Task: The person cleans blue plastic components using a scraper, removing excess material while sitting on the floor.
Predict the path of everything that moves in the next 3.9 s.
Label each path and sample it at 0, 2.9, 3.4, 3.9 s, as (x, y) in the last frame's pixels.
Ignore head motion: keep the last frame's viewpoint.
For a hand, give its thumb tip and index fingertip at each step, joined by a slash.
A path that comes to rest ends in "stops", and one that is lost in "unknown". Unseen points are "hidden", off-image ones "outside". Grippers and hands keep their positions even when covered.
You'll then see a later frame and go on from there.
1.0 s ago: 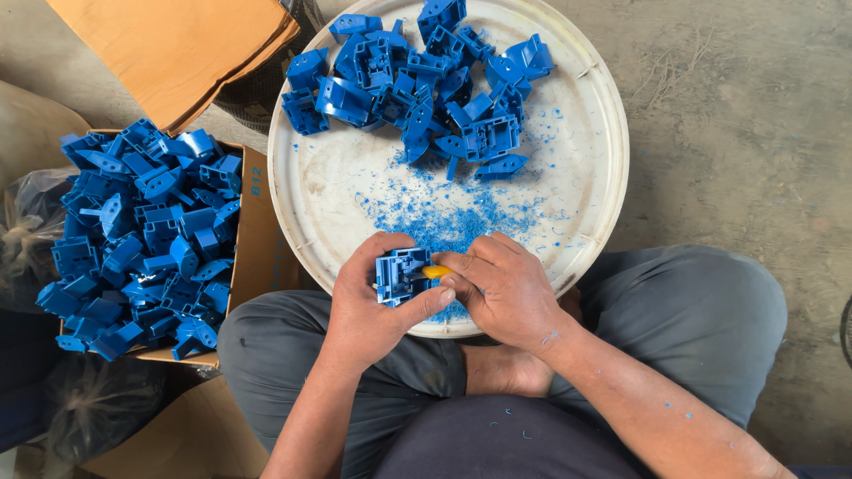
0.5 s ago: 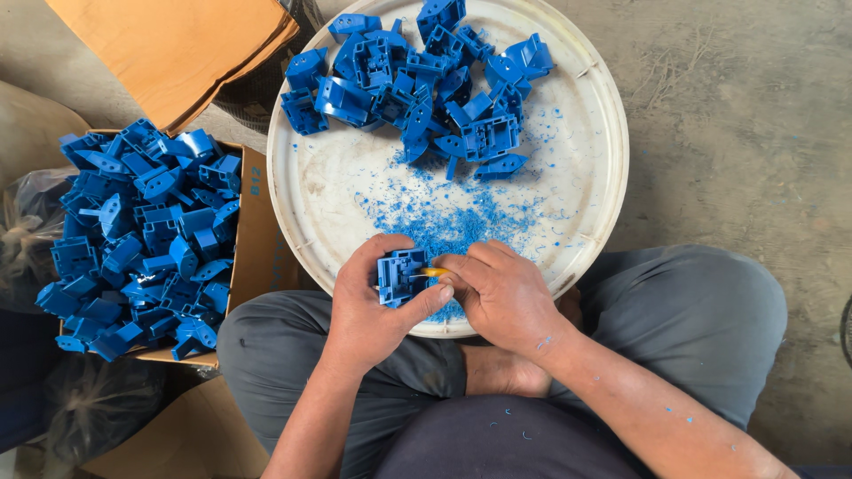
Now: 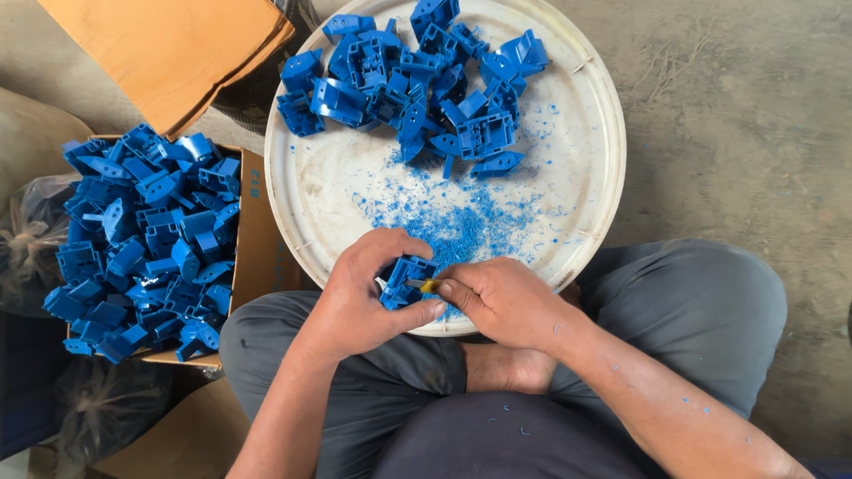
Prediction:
yellow-handled scraper knife: (427, 285) hidden (609, 329) (568, 308)
blue plastic component: (406, 282) hidden (560, 315) (526, 314)

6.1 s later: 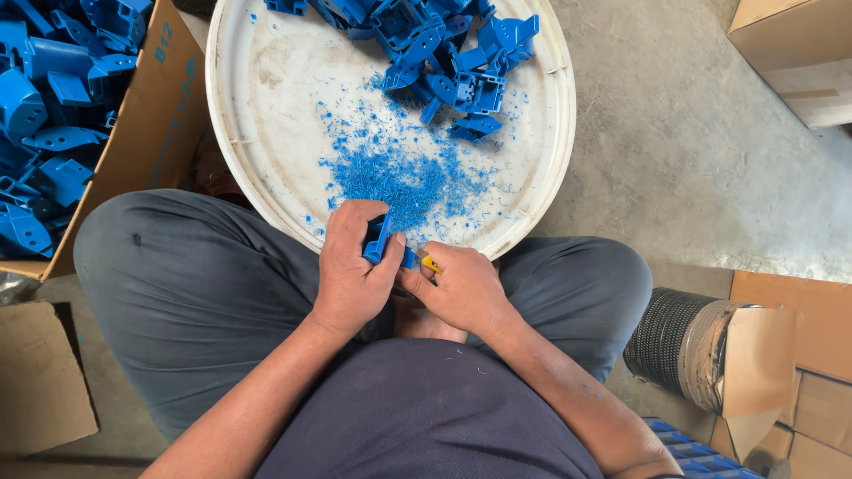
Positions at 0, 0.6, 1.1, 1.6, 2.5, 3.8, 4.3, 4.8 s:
yellow-handled scraper knife: (430, 263) (437, 267) (446, 237) (418, 247) (474, 235) (460, 219) (434, 224) (466, 207)
blue plastic component: (386, 243) (377, 235) (130, 163) hidden hidden hidden hidden hidden
blue plastic component: (479, 93) (479, 93) (479, 93) (479, 93) (509, 76) (412, 225) (404, 236) (372, 215)
left hand: (398, 237)/(386, 211) (388, 232)/(372, 207) (50, 99)/(71, 108) outside (505, 95)/(518, 57) (404, 221)/(412, 212) (405, 229)/(400, 216) (366, 212)/(364, 190)
right hand: (396, 276)/(431, 275) (405, 279)/(421, 268) (421, 249)/(422, 228) (400, 263)/(400, 238) (446, 247)/(433, 235) (439, 229)/(440, 206) (424, 224)/(427, 219) (443, 205)/(444, 200)

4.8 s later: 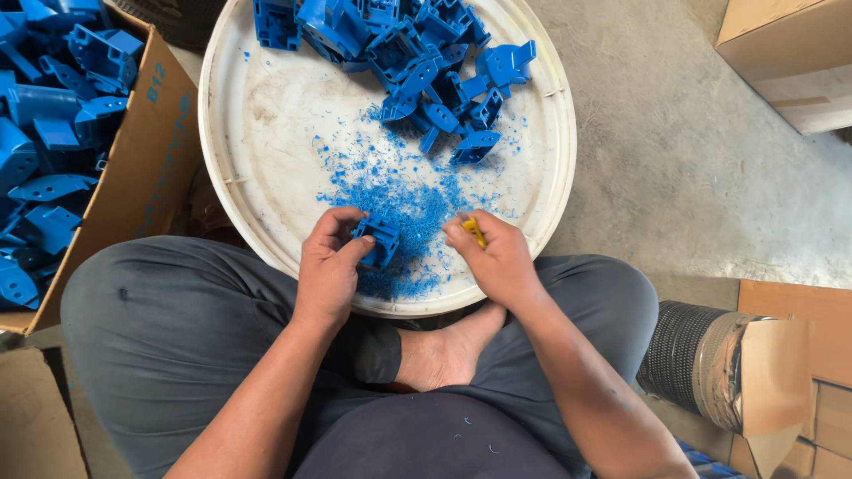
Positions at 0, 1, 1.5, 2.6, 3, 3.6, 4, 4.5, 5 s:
yellow-handled scraper knife: (473, 230) (415, 266) (413, 267) (413, 271) (413, 273) (413, 268) (411, 274) (411, 276) (412, 288)
blue plastic component: (377, 242) (390, 272) stops
left hand: (371, 239)/(369, 217) (392, 231)/(395, 217) (394, 232)/(398, 223) stops
right hand: (450, 230)/(449, 224) (379, 310)/(409, 265) (380, 309)/(412, 267) (377, 312)/(416, 273) (377, 309)/(417, 277) (377, 304)/(411, 268) (375, 304)/(411, 275) (375, 305)/(413, 278) (378, 304)/(419, 296)

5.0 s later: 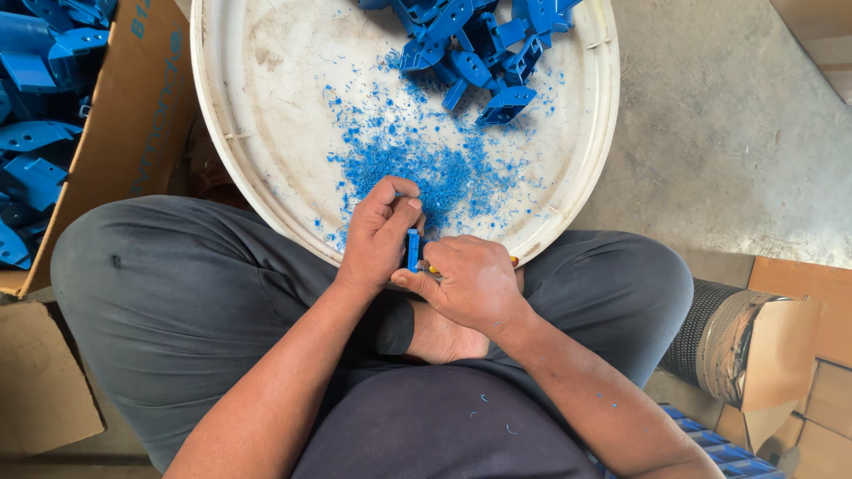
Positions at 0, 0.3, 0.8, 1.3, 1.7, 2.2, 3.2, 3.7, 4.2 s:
yellow-handled scraper knife: (433, 267) (437, 269) (457, 227) (453, 230) (450, 234) (445, 244) (453, 233) (447, 241) (448, 245)
blue plastic component: (413, 247) (413, 242) (418, 238) (420, 241) (418, 243) (422, 243) (428, 223) (423, 224) (412, 232)
left hand: (416, 202)/(419, 200) (413, 198)/(412, 194) (410, 198)/(410, 219) (415, 200)/(413, 223) (417, 201)/(412, 227) (423, 203)/(414, 232) (416, 220)/(413, 222) (411, 231)/(410, 229) (411, 204)/(412, 210)
right hand: (395, 282)/(439, 275) (401, 278)/(440, 271) (422, 257)/(449, 234) (409, 270)/(449, 236) (407, 273)/(448, 237) (402, 281)/(454, 250) (414, 253)/(452, 249) (412, 250)/(452, 257) (420, 253)/(442, 251)

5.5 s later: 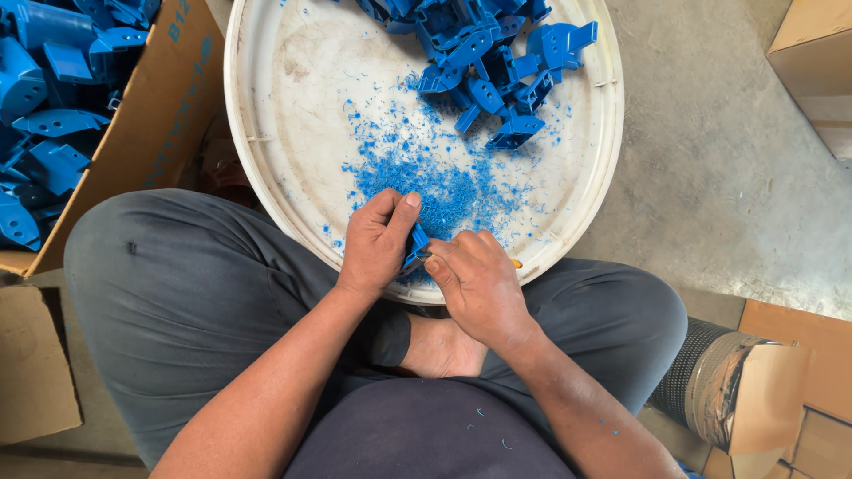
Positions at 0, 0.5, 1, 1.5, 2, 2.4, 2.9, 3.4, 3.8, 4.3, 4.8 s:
yellow-handled scraper knife: (459, 257) (450, 251) (448, 250) (447, 249) (441, 254) (439, 255) (439, 256) (436, 265) (436, 268) stops
left hand: (415, 197)/(405, 227) (414, 196)/(401, 229) (431, 211)/(419, 223) (433, 209)/(421, 227) (433, 210)/(419, 231) (429, 205)/(416, 228) (430, 206)/(415, 229) (431, 204)/(415, 227) (427, 202)/(416, 226) (426, 200)/(416, 224) (415, 194)/(411, 220)
right hand: (427, 262)/(427, 247) (433, 249)/(430, 236) (454, 239)/(447, 231) (404, 281)/(443, 252) (397, 299)/(440, 252) (394, 295)/(439, 256) (399, 291)/(441, 259) (402, 286)/(435, 267) (401, 287)/(440, 272) (398, 286)/(439, 270) (399, 280)/(441, 277)

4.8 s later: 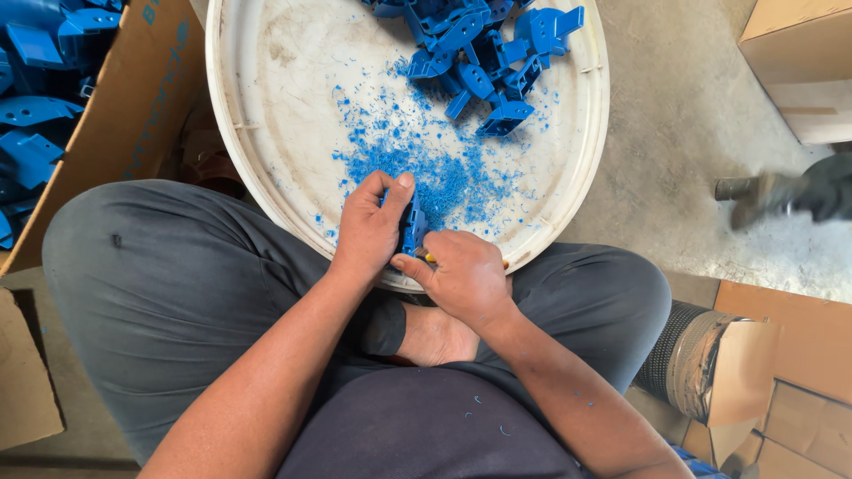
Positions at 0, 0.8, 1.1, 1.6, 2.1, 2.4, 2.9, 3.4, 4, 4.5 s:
yellow-handled scraper knife: (429, 257) (442, 247) (453, 232) (453, 229) (460, 262) (438, 244) (433, 244) (430, 266) (448, 237) (443, 244)
blue plastic component: (411, 226) (417, 215) (417, 230) (420, 242) (409, 229) (408, 229) (409, 229) (408, 229) (414, 225) (416, 231)
left hand: (407, 180)/(403, 207) (386, 178)/(397, 197) (402, 183)/(411, 205) (418, 190)/(413, 221) (400, 177)/(399, 205) (398, 175)/(397, 202) (399, 179)/(395, 209) (403, 179)/(399, 205) (392, 179)/(403, 195) (402, 180)/(402, 209)
right hand: (394, 266)/(435, 262) (412, 241)/(436, 257) (455, 221)/(449, 230) (441, 220)/(450, 224) (428, 252)/(436, 251) (400, 268)/(429, 239) (400, 266)/(426, 243) (396, 273)/(436, 274) (409, 264)/(441, 235) (408, 265)/(444, 245)

